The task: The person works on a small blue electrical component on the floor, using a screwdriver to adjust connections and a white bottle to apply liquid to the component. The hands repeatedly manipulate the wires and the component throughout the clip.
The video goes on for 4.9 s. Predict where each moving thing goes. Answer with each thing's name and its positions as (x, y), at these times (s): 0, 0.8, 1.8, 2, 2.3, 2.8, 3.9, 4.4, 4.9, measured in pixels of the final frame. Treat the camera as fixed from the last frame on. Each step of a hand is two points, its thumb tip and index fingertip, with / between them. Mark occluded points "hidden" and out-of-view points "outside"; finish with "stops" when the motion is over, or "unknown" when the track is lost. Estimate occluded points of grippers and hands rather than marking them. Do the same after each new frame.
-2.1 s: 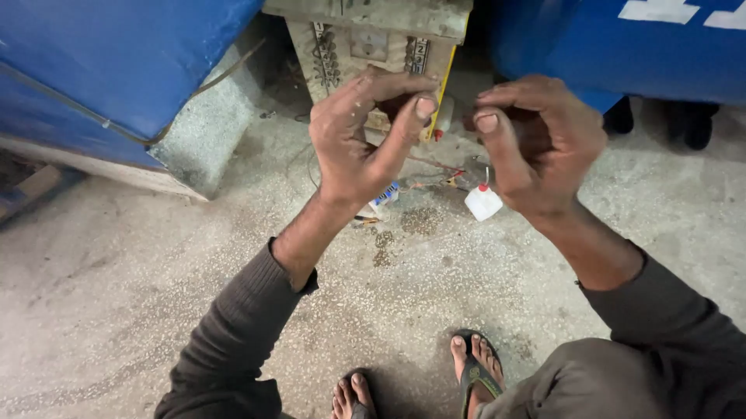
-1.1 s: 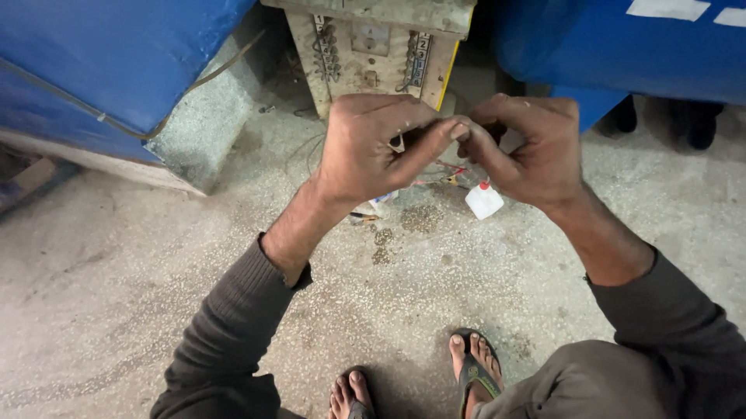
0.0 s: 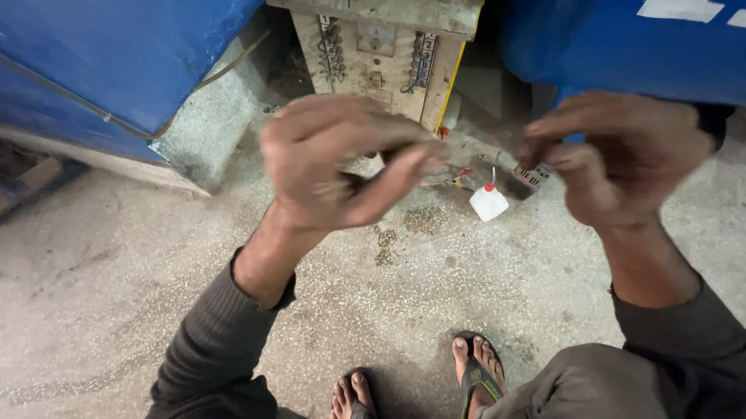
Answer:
left hand: (423, 153)/(425, 141) (416, 122)/(417, 134) (395, 116)/(393, 111) (400, 120)/(399, 115) (398, 115)/(402, 110) (394, 117)/(398, 110) (422, 146)/(422, 100) (419, 152)/(404, 136) (337, 191)/(331, 176)
right hand: (561, 149)/(540, 133) (550, 97)/(531, 101) (411, 123)/(414, 115) (411, 124)/(414, 118) (411, 123)/(412, 115) (406, 123)/(407, 116) (405, 123)/(410, 127) (406, 131)/(404, 114) (467, 163)/(462, 151)

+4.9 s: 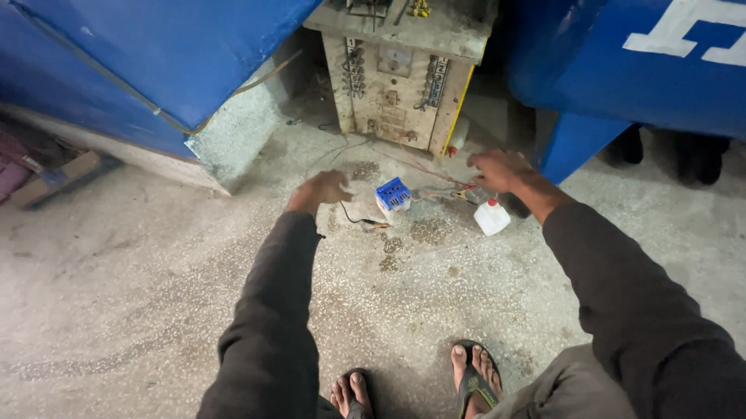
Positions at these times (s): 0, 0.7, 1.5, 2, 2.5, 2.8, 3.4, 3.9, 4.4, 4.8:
red-wired alligator clip: (464, 192) (464, 192) (445, 201) (442, 200) (436, 199) (436, 200) (430, 204) (433, 205) (436, 202) (437, 201)
left hand: (351, 197)/(345, 184) (346, 210)/(336, 203) (368, 209)/(365, 198) (376, 233)/(378, 221) (368, 236)/(373, 222) (358, 236)/(364, 224) (356, 226)/(355, 226) (366, 217)/(362, 211) stops
right hand: (472, 177)/(469, 167) (467, 182)/(463, 172) (445, 205)/(438, 189) (442, 206)/(436, 197) (440, 212)/(438, 202) (439, 215)/(438, 202) (437, 217)/(434, 208) (439, 216)/(432, 203) (442, 214)/(437, 203) (443, 211)/(439, 200)

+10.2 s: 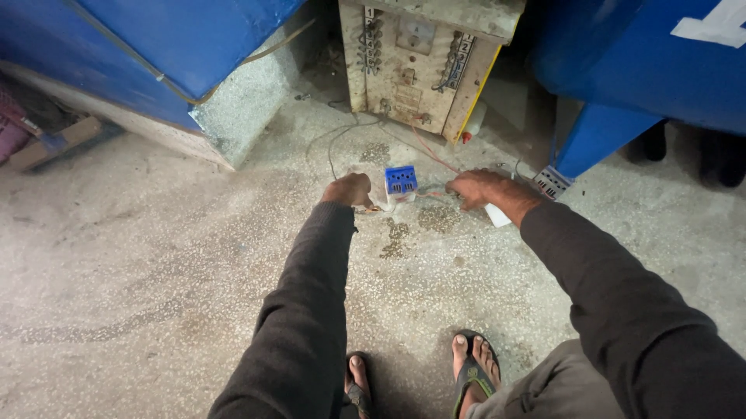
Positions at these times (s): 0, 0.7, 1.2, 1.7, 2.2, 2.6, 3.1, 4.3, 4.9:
red-wired alligator clip: (450, 191) (448, 189) (453, 190) (471, 195) stops
left hand: (372, 206)/(367, 192) (375, 202)/(369, 189) (375, 198)/(369, 186) (379, 190)/(367, 185) (380, 189)/(368, 190) (392, 141)/(389, 160) (394, 138)/(390, 155) (390, 137)/(386, 151) (392, 136)/(388, 147)
right hand: (462, 206)/(449, 191) (458, 204)/(447, 187) (454, 201)/(447, 184) (445, 191)/(447, 178) (441, 189)/(446, 176) (442, 146)/(442, 156) (456, 130)/(446, 147) (450, 136)/(446, 147) (456, 126)/(447, 146)

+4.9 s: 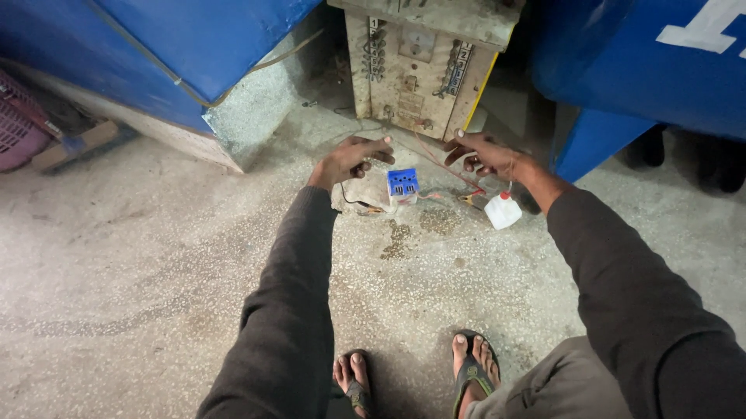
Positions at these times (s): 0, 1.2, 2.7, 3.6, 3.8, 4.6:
left hand: (392, 139)/(389, 151) (396, 157)/(385, 132) (373, 199)/(364, 185) (376, 189)/(368, 163) (373, 195)/(365, 174) (373, 195)/(368, 177)
right hand: (453, 130)/(445, 149) (442, 162)/(451, 141) (462, 200)/(463, 188) (454, 190)/(456, 164) (463, 197)/(464, 183) (461, 190)/(456, 173)

